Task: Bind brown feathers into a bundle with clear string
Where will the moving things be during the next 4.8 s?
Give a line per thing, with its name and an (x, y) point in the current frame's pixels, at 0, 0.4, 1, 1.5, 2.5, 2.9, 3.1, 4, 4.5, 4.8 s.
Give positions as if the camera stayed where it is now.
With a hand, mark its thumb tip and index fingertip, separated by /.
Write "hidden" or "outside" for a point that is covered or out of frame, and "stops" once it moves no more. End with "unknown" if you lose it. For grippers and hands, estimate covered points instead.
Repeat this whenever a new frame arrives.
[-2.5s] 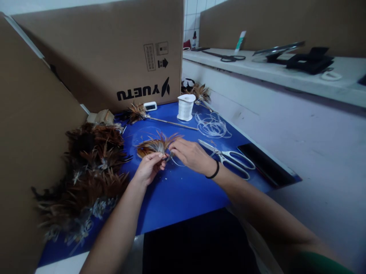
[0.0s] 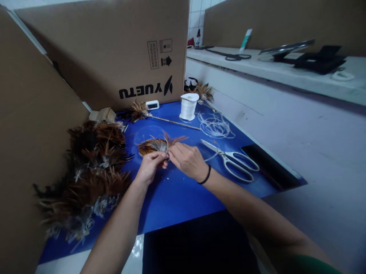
small brown feather bundle: (170, 144) (168, 143) (167, 144) (162, 141) (168, 146) (169, 145) (168, 144) (171, 147) stops
short piece of clear string: (210, 158) (182, 164) (189, 164) (189, 152) (176, 152) (177, 150) (176, 150) (175, 157) stops
left hand: (168, 154)/(169, 157) (166, 153)/(167, 155) (166, 154)/(168, 155) (162, 151)/(163, 151) (171, 155)/(172, 157) (169, 154)/(170, 156) (167, 153)/(169, 155) (171, 155)/(172, 157) stops
right hand: (171, 152)/(172, 154) (188, 147)/(186, 147) (207, 165)/(201, 164) (199, 158)/(198, 161) (181, 145)/(179, 139) (184, 145)/(182, 142) (186, 150)/(181, 143) (180, 155)/(176, 160) (182, 152)/(178, 155) (180, 155)/(178, 160)

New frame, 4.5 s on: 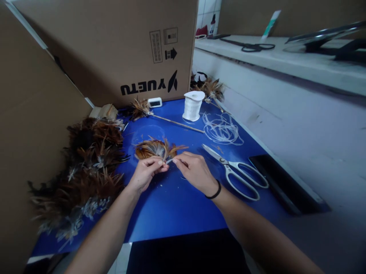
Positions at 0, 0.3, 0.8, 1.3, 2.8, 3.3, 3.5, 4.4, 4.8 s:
small brown feather bundle: (167, 151) (168, 153) (169, 159) (173, 157) (160, 149) (167, 147) (169, 146) (166, 149) (166, 152)
short piece of clear string: (169, 161) (168, 163) (174, 169) (180, 175) (170, 177) (172, 171) (174, 170) (176, 172) (175, 174)
left hand: (164, 162)/(166, 163) (164, 163)/(166, 165) (170, 172)/(175, 175) (163, 166)/(167, 167) (157, 160)/(161, 160) (160, 164)/(163, 161) (158, 162)/(161, 161) (163, 162)/(162, 162) (163, 165)/(165, 163)
right hand: (177, 159)/(173, 162) (175, 163)/(172, 167) (171, 164)/(170, 167) (166, 164)/(166, 162) (162, 160)/(159, 161) (163, 156)/(166, 162) (165, 155)/(170, 161) (165, 159)/(169, 164) (165, 160)/(169, 165)

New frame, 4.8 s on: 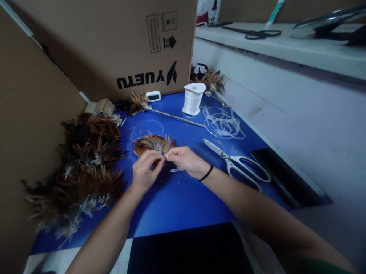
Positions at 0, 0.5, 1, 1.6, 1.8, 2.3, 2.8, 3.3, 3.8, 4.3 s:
small brown feather bundle: (166, 147) (168, 149) (165, 149) (166, 151) (166, 151) (168, 152) (170, 154) (169, 164) stops
short piece of clear string: (175, 170) (176, 171) (177, 170) (179, 171) (179, 170) (181, 171) (188, 177) (181, 173) (173, 168) (172, 169)
left hand: (163, 161)/(164, 159) (163, 164)/(166, 163) (163, 162)/(163, 160) (166, 163)/(162, 159) (165, 163)/(161, 158) (166, 164)/(163, 163) (169, 166)/(168, 165) (173, 170)/(171, 170) (171, 169)/(168, 167) (171, 169)/(168, 166)
right hand: (164, 155)/(169, 161) (166, 159)/(169, 162) (168, 162)/(168, 162) (169, 161)/(169, 164) (170, 161)/(169, 163) (170, 162)/(170, 164) (174, 164)/(173, 167) (171, 165)/(169, 169) (180, 160)/(170, 163) (172, 164)/(170, 166)

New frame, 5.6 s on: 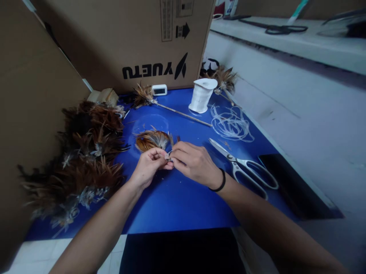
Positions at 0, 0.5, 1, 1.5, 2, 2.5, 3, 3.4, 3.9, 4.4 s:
small brown feather bundle: (168, 156) (167, 155) (168, 155) (165, 149) (165, 145) (168, 143) (175, 139) (176, 138) (170, 141) (172, 141)
left hand: (171, 158)/(167, 156) (169, 155)/(166, 154) (170, 156)/(166, 155) (166, 152)/(162, 152) (169, 154)/(165, 153) (166, 151)/(163, 150) (173, 146)/(167, 145) (173, 146)/(168, 145) (173, 148)/(169, 146) (175, 149)/(171, 148)
right hand: (173, 158)/(172, 159) (173, 159)/(169, 159) (172, 164)/(174, 162) (171, 156)/(168, 155) (172, 154)/(171, 157) (170, 157)/(166, 156) (177, 151)/(175, 152) (179, 150)/(175, 150) (181, 150)/(175, 148) (181, 149)/(173, 147)

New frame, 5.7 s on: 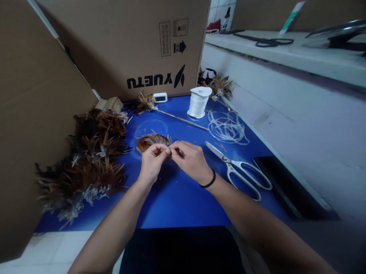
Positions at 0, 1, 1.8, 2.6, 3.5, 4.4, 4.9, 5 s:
small brown feather bundle: (166, 142) (166, 143) (166, 143) (167, 142) (167, 146) (167, 152) stops
short piece of clear string: hidden (171, 147) (169, 150) (176, 145) (182, 172) (182, 179) stops
left hand: (171, 150)/(167, 149) (170, 152)/(166, 150) (170, 152)/(165, 150) (166, 154)/(167, 152) (167, 157)/(169, 158) (166, 168)/(167, 164) stops
right hand: (175, 150)/(171, 152) (174, 153)/(167, 154) (176, 152)/(169, 150) (183, 138)/(180, 141) (175, 154)/(171, 154) (176, 159)/(170, 160) (177, 159)/(173, 164) (177, 159)/(173, 164)

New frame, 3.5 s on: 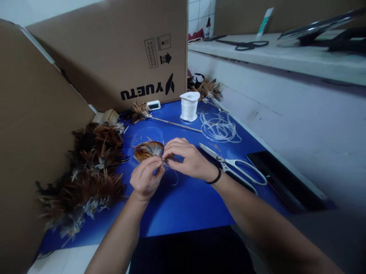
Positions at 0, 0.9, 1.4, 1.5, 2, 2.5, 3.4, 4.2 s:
small brown feather bundle: (160, 153) (160, 158) stops
short piece of clear string: (176, 177) (176, 183) (175, 180) (174, 181) (172, 182) (166, 196) (167, 193) (161, 189)
left hand: (162, 163)/(162, 164) (162, 174)/(162, 170) (161, 175)/(162, 172) (161, 175)/(162, 172) (162, 175)/(162, 171) (160, 174)/(164, 169) (162, 177)/(163, 170) (157, 169)/(160, 167)
right hand: (168, 160)/(164, 160) (168, 164)/(162, 166) (169, 165)/(165, 170) (169, 165)/(165, 170) (169, 165)/(165, 170) (168, 165)/(162, 167) (169, 164)/(166, 166) (174, 160)/(171, 161)

